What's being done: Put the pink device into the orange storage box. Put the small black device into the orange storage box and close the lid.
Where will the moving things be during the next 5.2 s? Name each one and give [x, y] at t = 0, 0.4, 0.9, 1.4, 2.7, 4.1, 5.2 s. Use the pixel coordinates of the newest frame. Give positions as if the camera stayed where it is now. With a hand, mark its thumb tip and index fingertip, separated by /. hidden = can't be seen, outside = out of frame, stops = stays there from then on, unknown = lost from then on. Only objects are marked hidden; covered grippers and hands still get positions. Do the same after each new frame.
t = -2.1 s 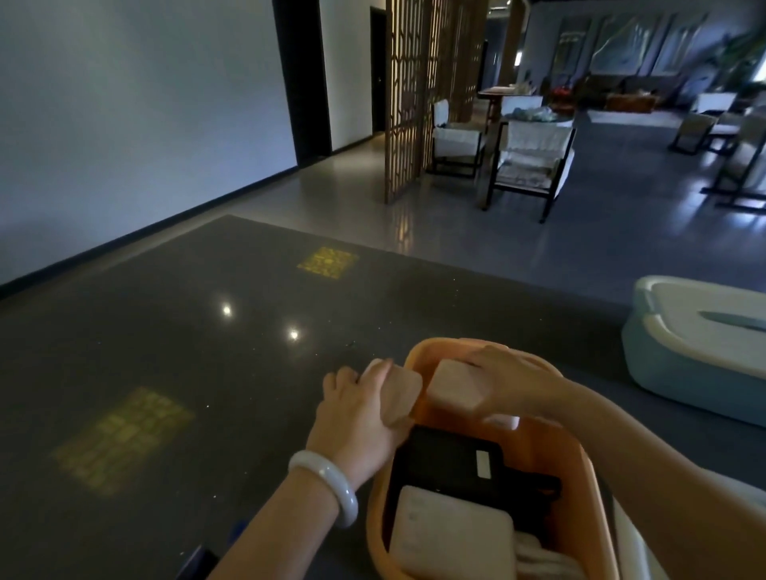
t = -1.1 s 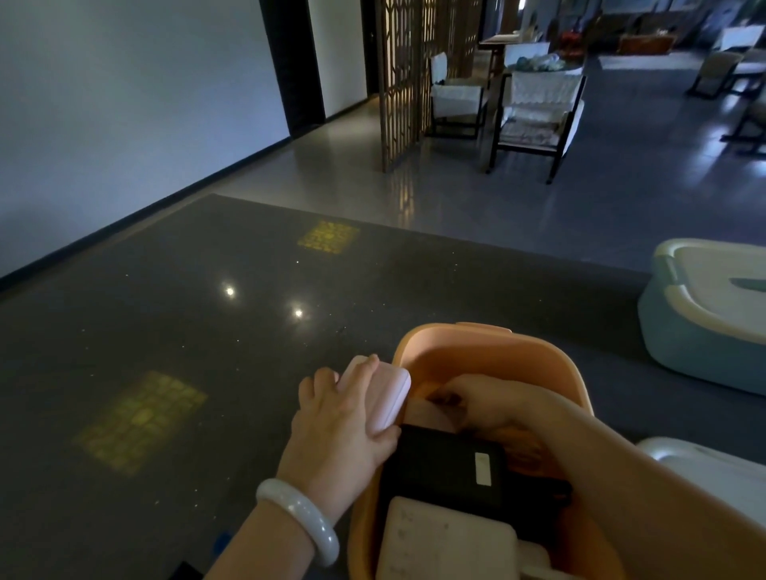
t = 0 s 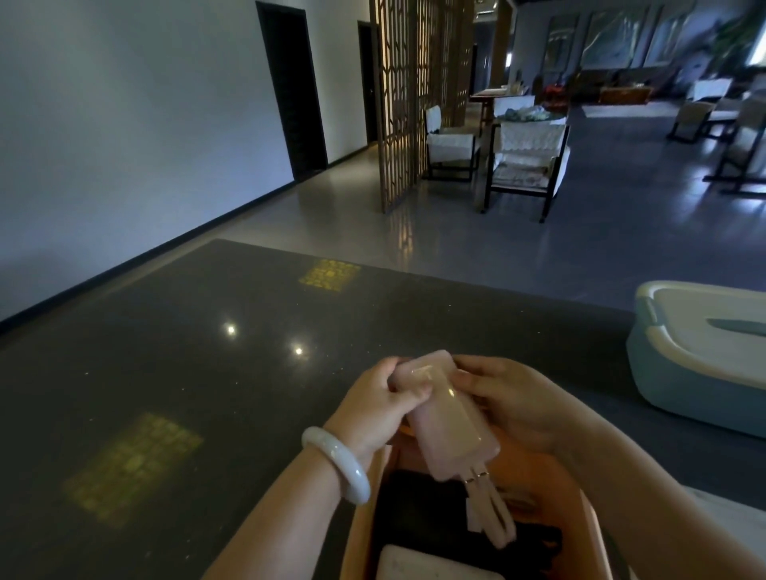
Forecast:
pink power bank with strap: [444, 414] [429, 388] [434, 439] [436, 444] [437, 463] stops
left hand: [435, 378]/[421, 359] [421, 382]/[408, 370] [385, 419]/[400, 420] [390, 422]/[400, 419] [374, 422]/[370, 402] unknown
right hand: [448, 376]/[432, 364] [424, 428]/[427, 363] [453, 465]/[429, 408] [436, 455]/[419, 415] [431, 415]/[421, 401] unknown

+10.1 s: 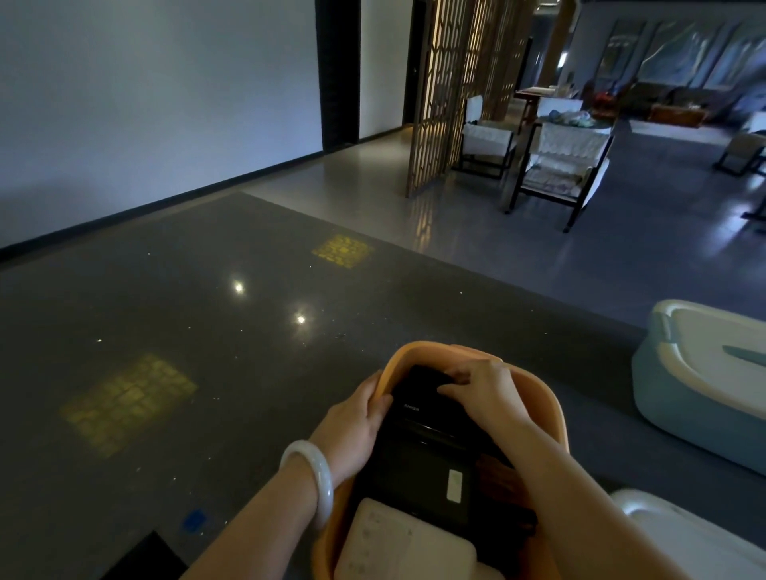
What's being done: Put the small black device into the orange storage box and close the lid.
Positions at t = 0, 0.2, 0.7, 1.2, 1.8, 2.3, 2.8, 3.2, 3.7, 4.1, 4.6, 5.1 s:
left hand: [389, 389]/[396, 370] [387, 390]/[395, 371] [387, 389]/[392, 369] [388, 390]/[392, 368] [388, 389]/[395, 370] [390, 390]/[398, 374] [254, 416]/[244, 401] outside unknown
right hand: [442, 383]/[441, 370] [440, 382]/[439, 367] [441, 381]/[446, 368] [441, 381]/[445, 368] [441, 380]/[445, 368] [449, 375]/[452, 358] [287, 367]/[288, 355] outside unknown

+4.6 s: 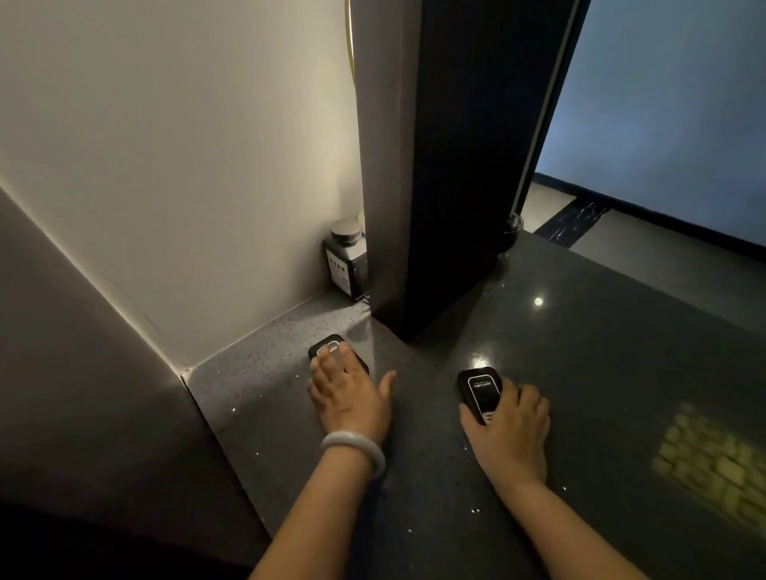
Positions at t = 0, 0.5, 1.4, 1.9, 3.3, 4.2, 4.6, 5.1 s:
small black device with silver outline and sticker: [483, 393] [482, 397] outside hidden hidden hidden hidden hidden
small black device with silver outline: [336, 358] [350, 366] outside hidden hidden hidden hidden hidden
left hand: [391, 367]/[336, 339] [375, 374]/[335, 344] outside unknown
right hand: [462, 407]/[505, 385] [462, 410]/[499, 381] outside unknown

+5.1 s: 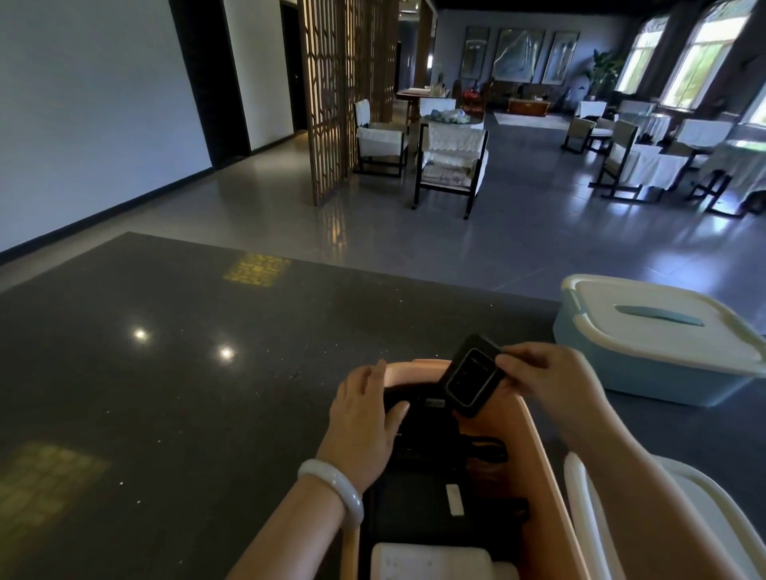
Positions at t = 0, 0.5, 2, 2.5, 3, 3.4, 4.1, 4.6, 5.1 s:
small black device with silver outline: [473, 375] [472, 402] [471, 407] stops
left hand: [406, 397]/[386, 352] [388, 409]/[381, 358] [389, 413]/[375, 357] [387, 415]/[379, 358] [394, 414]/[378, 360] [393, 413]/[377, 361] [395, 411]/[380, 360] [402, 417]/[383, 363] [646, 493]/[612, 423]
right hand: [498, 361]/[495, 353] [483, 389]/[481, 383] [483, 399]/[484, 390] [493, 387]/[490, 381] [443, 521]/[443, 454] [447, 493]/[453, 450] [469, 504]/[466, 486] outside/[476, 554] [732, 554]/[736, 525]

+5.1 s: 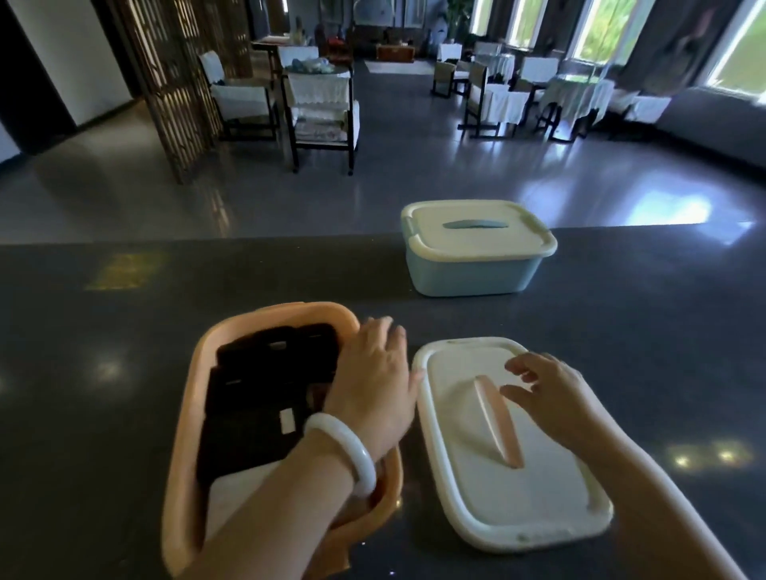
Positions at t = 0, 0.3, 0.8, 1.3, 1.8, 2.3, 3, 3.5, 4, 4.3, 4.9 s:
white lid with orange handle: [500, 428] [500, 428] [506, 406] [349, 378] [287, 417] [289, 416] [279, 419] [279, 418] [298, 412] [296, 412] [307, 413]
left hand: [425, 360]/[404, 315] [474, 422]/[443, 378] [478, 402]/[439, 357] [280, 372]/[243, 313] [193, 425]/[175, 376] [200, 401]/[198, 359] [234, 365]/[227, 329] [234, 366]/[227, 331] stops
right hand: [501, 387]/[506, 366] [554, 418]/[569, 404] [560, 406]/[557, 395] [426, 345]/[415, 327] [369, 386]/[356, 383] [364, 387]/[347, 375] outside/[284, 451] [287, 561]/[288, 444] [309, 416]/[303, 393] [273, 311]/[289, 282] [280, 314]/[281, 305]

